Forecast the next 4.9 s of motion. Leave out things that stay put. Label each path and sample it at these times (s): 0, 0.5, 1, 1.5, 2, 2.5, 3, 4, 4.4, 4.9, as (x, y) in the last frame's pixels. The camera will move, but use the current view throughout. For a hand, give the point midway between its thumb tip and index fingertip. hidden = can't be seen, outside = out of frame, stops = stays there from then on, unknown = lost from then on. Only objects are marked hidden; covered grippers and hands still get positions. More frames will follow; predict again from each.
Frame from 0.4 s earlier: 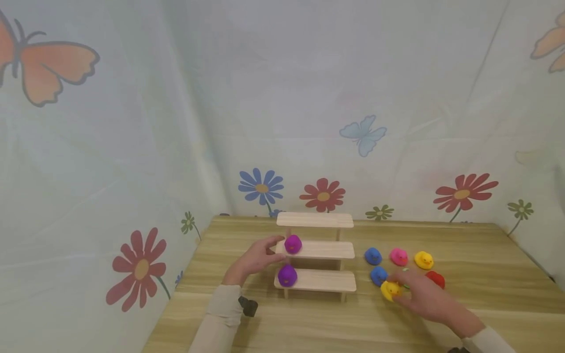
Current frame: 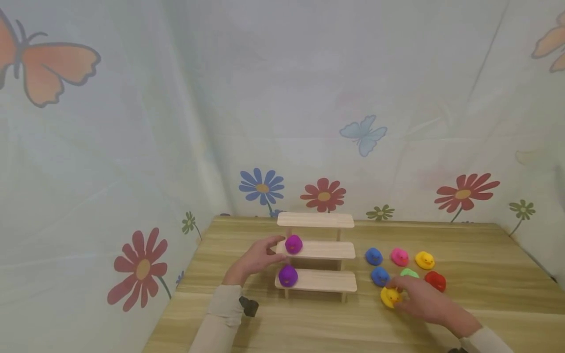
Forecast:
right hand: (380, 295) (381, 298) (379, 296) (380, 295) (377, 286) (355, 275) (332, 267) (298, 246) (288, 243) (285, 244)

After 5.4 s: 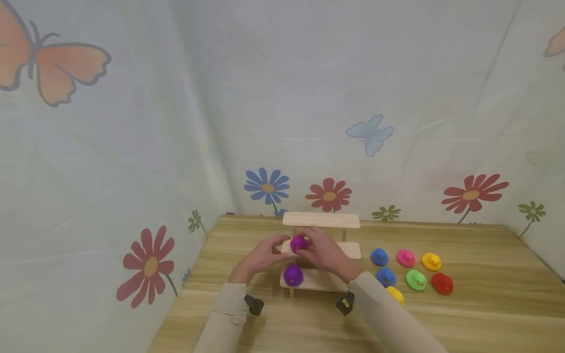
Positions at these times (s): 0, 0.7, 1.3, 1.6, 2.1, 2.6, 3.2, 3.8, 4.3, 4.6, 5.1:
magenta-purple rubber duck: (298, 244) (303, 246) (312, 248) (313, 247) (329, 250) (355, 253) (383, 262) (405, 274) (415, 285) (419, 291) (423, 298)
right hand: (290, 244) (295, 245) (306, 247) (304, 247) (318, 249) (345, 253) (373, 263) (393, 274) (404, 284) (406, 290) (411, 299)

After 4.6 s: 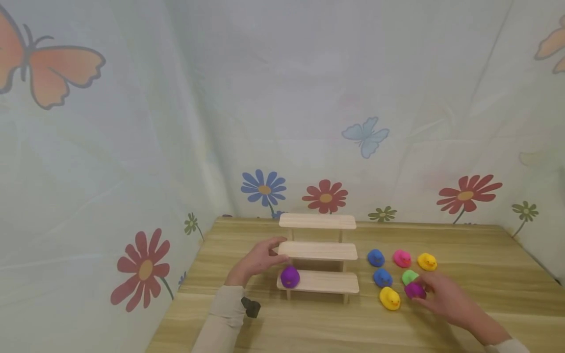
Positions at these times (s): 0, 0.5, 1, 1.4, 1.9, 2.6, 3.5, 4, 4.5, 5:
right hand: (402, 291) (407, 299) (409, 302) (409, 301) (395, 291) (355, 287) (306, 286) (286, 276) (283, 277) (281, 277)

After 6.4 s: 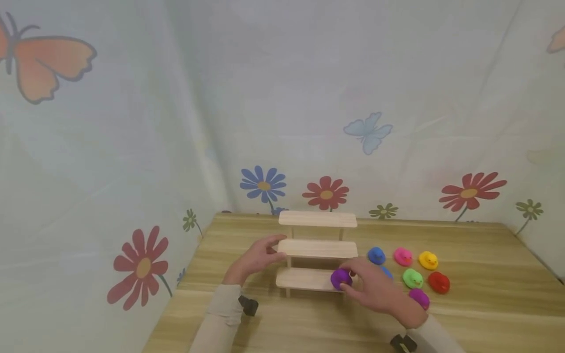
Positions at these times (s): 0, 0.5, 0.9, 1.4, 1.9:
dark purple rubber duck: (341, 279) (377, 276) (407, 279) (428, 283) (443, 292)
right hand: (332, 276) (368, 274) (396, 277) (415, 281) (433, 292)

